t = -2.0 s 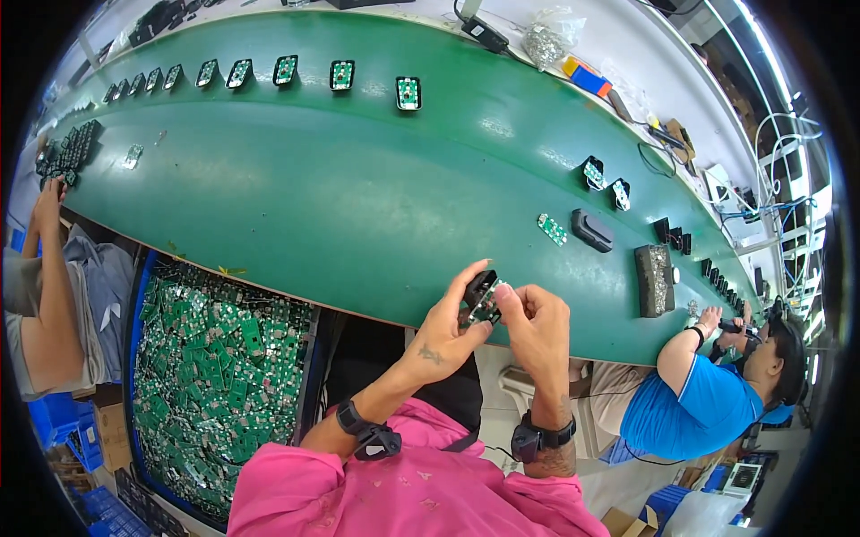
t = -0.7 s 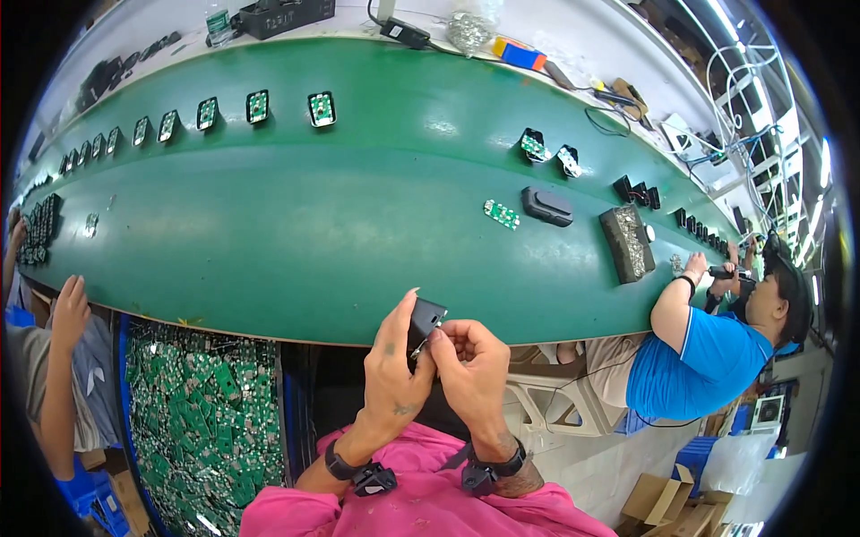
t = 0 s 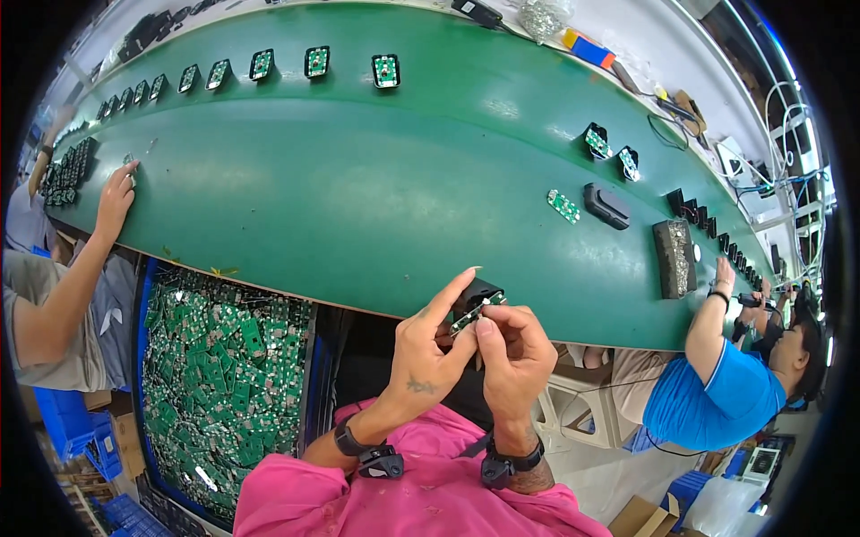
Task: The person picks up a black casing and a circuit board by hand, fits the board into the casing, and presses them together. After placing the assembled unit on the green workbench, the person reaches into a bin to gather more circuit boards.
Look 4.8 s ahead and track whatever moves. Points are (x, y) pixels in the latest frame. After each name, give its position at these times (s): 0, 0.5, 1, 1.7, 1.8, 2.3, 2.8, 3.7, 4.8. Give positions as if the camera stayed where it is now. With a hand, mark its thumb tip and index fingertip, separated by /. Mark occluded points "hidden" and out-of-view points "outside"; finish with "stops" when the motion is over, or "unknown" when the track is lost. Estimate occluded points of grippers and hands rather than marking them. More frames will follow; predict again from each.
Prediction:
black plastic casing: (476, 298) (477, 303) (481, 303) (482, 305) (483, 309) (474, 300) (483, 310) (500, 323) (488, 324)
green circuit board: (476, 311) (479, 315) (480, 318) (479, 329) (479, 330) (475, 315) (487, 335) (495, 355) (488, 326)
left hand: (474, 325)/(470, 270) (470, 327)/(469, 269) (474, 327)/(469, 270) (467, 337)/(477, 274) (465, 337)/(483, 279) (470, 327)/(466, 274) (458, 298)/(480, 279) (476, 347)/(499, 293) (473, 326)/(478, 295)
right hand: (481, 322)/(488, 315) (483, 324)/(488, 324) (495, 326)/(492, 323) (490, 341)/(494, 341) (492, 341)/(495, 343) (499, 324)/(499, 323) (504, 341)/(506, 343) (506, 355)/(512, 369) (500, 322)/(502, 294)

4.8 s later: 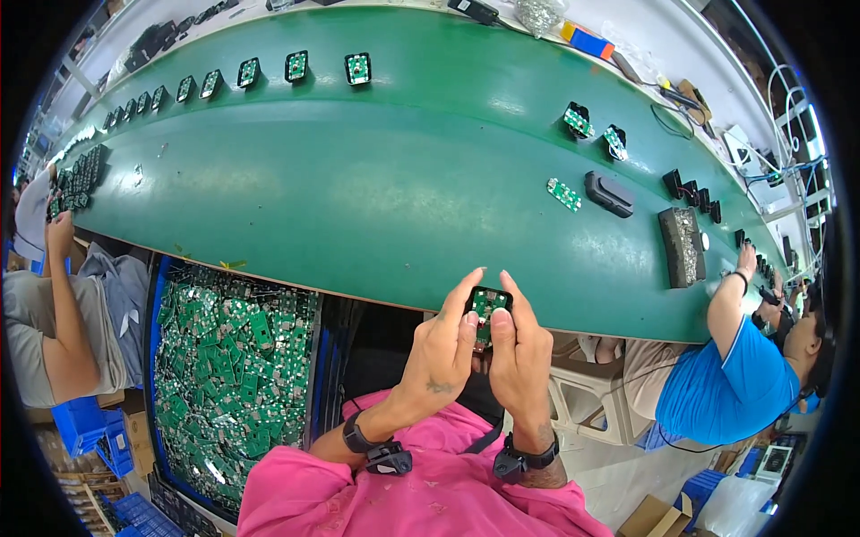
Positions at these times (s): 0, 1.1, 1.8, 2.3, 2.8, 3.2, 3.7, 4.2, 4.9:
black plastic casing: (488, 311) (403, 72) (397, 63) stops
green circuit board: (488, 314) (403, 71) (397, 62) stops
black plastic casing: (576, 121) (571, 114) (556, 187) (541, 318) (516, 374) (508, 397) (515, 387) (495, 345) (504, 354)
green circuit board: (578, 122) (568, 119) (559, 195) (553, 333) (529, 391) (523, 406) (517, 405) (506, 375) (506, 373)
left hand: (473, 314)/(477, 283) (392, 69)/(383, 57) (501, 164)/(519, 178) (472, 272)/(486, 280) (494, 295)/(514, 310) (511, 377)/(525, 332) (512, 368)/(528, 339) (486, 345)/(494, 293) (491, 364)/(507, 312)
right hand: (499, 308)/(502, 282) (558, 138)/(600, 110) (531, 229)/(565, 160) (483, 324)/(548, 271) (511, 397)/(543, 307) (514, 407)/(526, 316) (518, 389)/(519, 376) (525, 361)/(531, 346) (511, 371)/(505, 359)

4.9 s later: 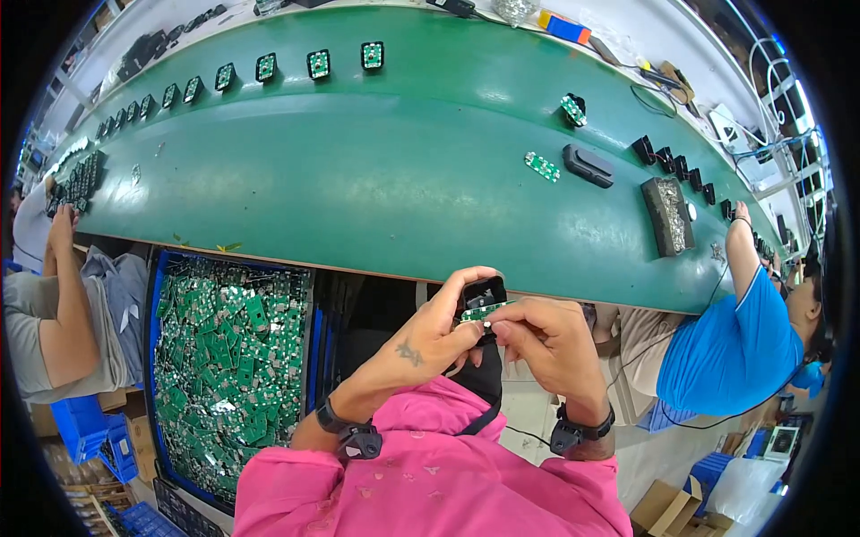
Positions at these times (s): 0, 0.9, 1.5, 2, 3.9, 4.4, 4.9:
black plastic casing: (482, 298) (480, 287) (491, 285) (484, 287) (486, 302) (517, 310) (493, 306)
green circuit board: (484, 313) (487, 299) (495, 297) (491, 301) (506, 323) (526, 318) (493, 306)
left hand: (478, 326)/(491, 276) (472, 318)/(479, 254) (474, 320)/(484, 258) (471, 323)/(483, 259) (482, 318)/(479, 270) (482, 320)/(498, 273) (473, 305)/(475, 276)
right hand: (498, 330)/(491, 319) (503, 317)/(503, 312) (498, 320)/(504, 319) (504, 322)/(508, 320) (498, 317)/(497, 330) (517, 319)/(518, 330) (493, 312)/(503, 333)

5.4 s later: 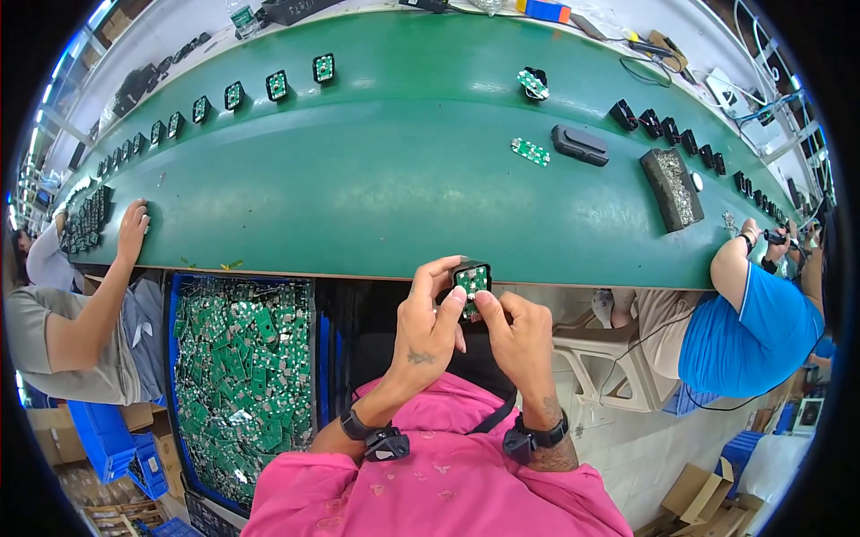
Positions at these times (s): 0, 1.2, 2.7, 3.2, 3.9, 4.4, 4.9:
black plastic casing: (472, 286) (427, 90) (328, 61) stops
green circuit board: (472, 286) (427, 91) (328, 60) stops
black plastic casing: (533, 83) (533, 83) (456, 215) (465, 237) (469, 246) (477, 259) (480, 267)
green circuit board: (533, 85) (533, 85) (475, 215) (486, 245) (476, 252) (477, 273) (485, 280)
left hand: (454, 288)/(455, 262) (416, 108)/(418, 97) (438, 218)/(441, 188) (442, 240)/(445, 204) (458, 265)/(455, 215) (464, 282)/(476, 229) (474, 298)/(478, 234)
right hand: (484, 294)/(494, 320) (492, 141)/(507, 121) (477, 233)/(487, 206) (485, 223)/(496, 243) (500, 241)/(503, 229) (485, 301)/(483, 288) (487, 284)/(492, 278)

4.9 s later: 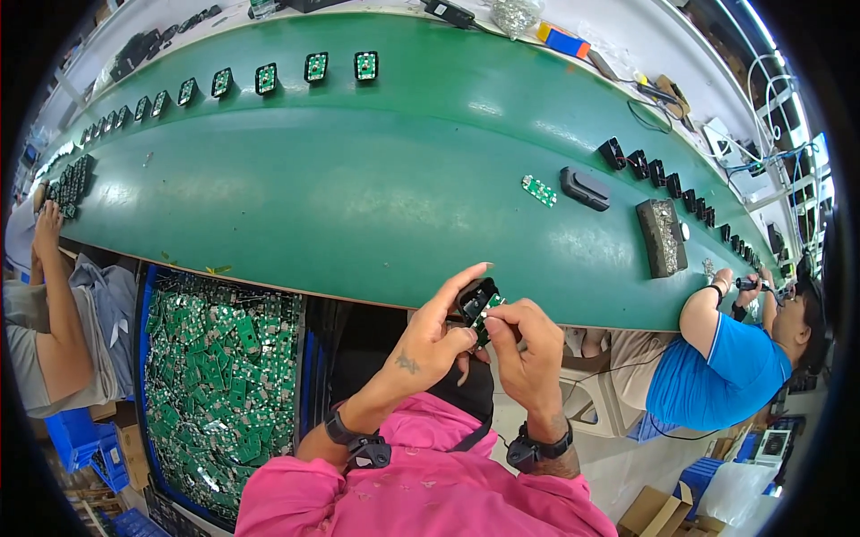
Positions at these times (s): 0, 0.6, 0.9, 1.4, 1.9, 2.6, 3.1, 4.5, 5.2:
black plastic casing: (476, 301) (467, 302) (471, 304) (481, 310) (480, 309) (483, 307) (481, 305) (502, 332) (490, 330)
green circuit board: (486, 320) (481, 314) (479, 319) (482, 331) (479, 328) (484, 326) (480, 323) (504, 351) (491, 336)
left hand: (473, 335)/(482, 272) (474, 331)/(468, 268) (468, 335)/(467, 263) (469, 344)/(478, 269) (467, 341)/(475, 270) (471, 343)/(475, 267) (469, 338)/(473, 265) (486, 351)/(494, 292) (470, 341)/(484, 296)
right hand: (488, 323)/(493, 318) (506, 320)/(508, 321) (492, 337)/(497, 334) (499, 348)/(502, 342) (492, 345)/(495, 342) (497, 338)/(503, 341) (490, 336)/(496, 338) (515, 335)/(511, 353) (500, 329)/(510, 335)

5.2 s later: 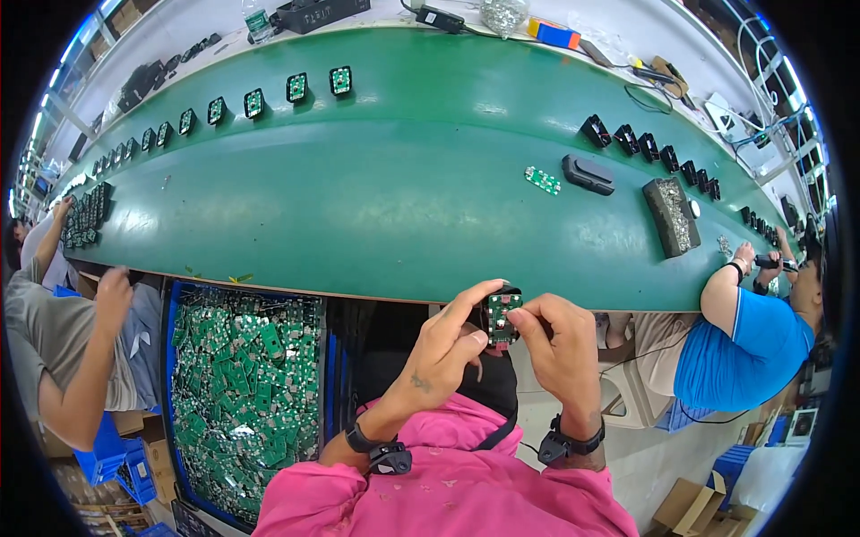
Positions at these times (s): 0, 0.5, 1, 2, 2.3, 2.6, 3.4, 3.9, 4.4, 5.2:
black plastic casing: (501, 313) (491, 316) (492, 310) (488, 298) (485, 219) (386, 91) (366, 78) stops
green circuit board: (503, 318) (491, 317) (492, 311) (488, 298) (484, 218) (386, 91) (366, 76) stops
black plastic casing: (595, 132) (595, 132) (595, 132) (595, 132) (595, 132) (595, 132) (496, 169) (445, 266) (466, 288) (473, 304)
green circuit board: (543, 180) (543, 180) (543, 180) (543, 180) (543, 180) (543, 180) (551, 239) (554, 273) (567, 289) (504, 345)
left hand: (484, 328)/(495, 282) (483, 312)/(487, 288) (482, 305)/(486, 281) (477, 291)/(480, 271) (471, 211)/(473, 195) (385, 88)/(387, 84) (463, 167)/(457, 163) (422, 246)/(451, 239) (440, 265)/(470, 258) (452, 276)/(485, 275)
right hand: (512, 313)/(523, 319) (504, 312)/(514, 315) (501, 304)/(508, 304) (495, 294)/(498, 264) (488, 221)/(495, 195) (521, 244)/(529, 225) (506, 201)/(522, 145) (559, 287)/(567, 265) (590, 300)/(603, 316) (515, 349)/(534, 331)

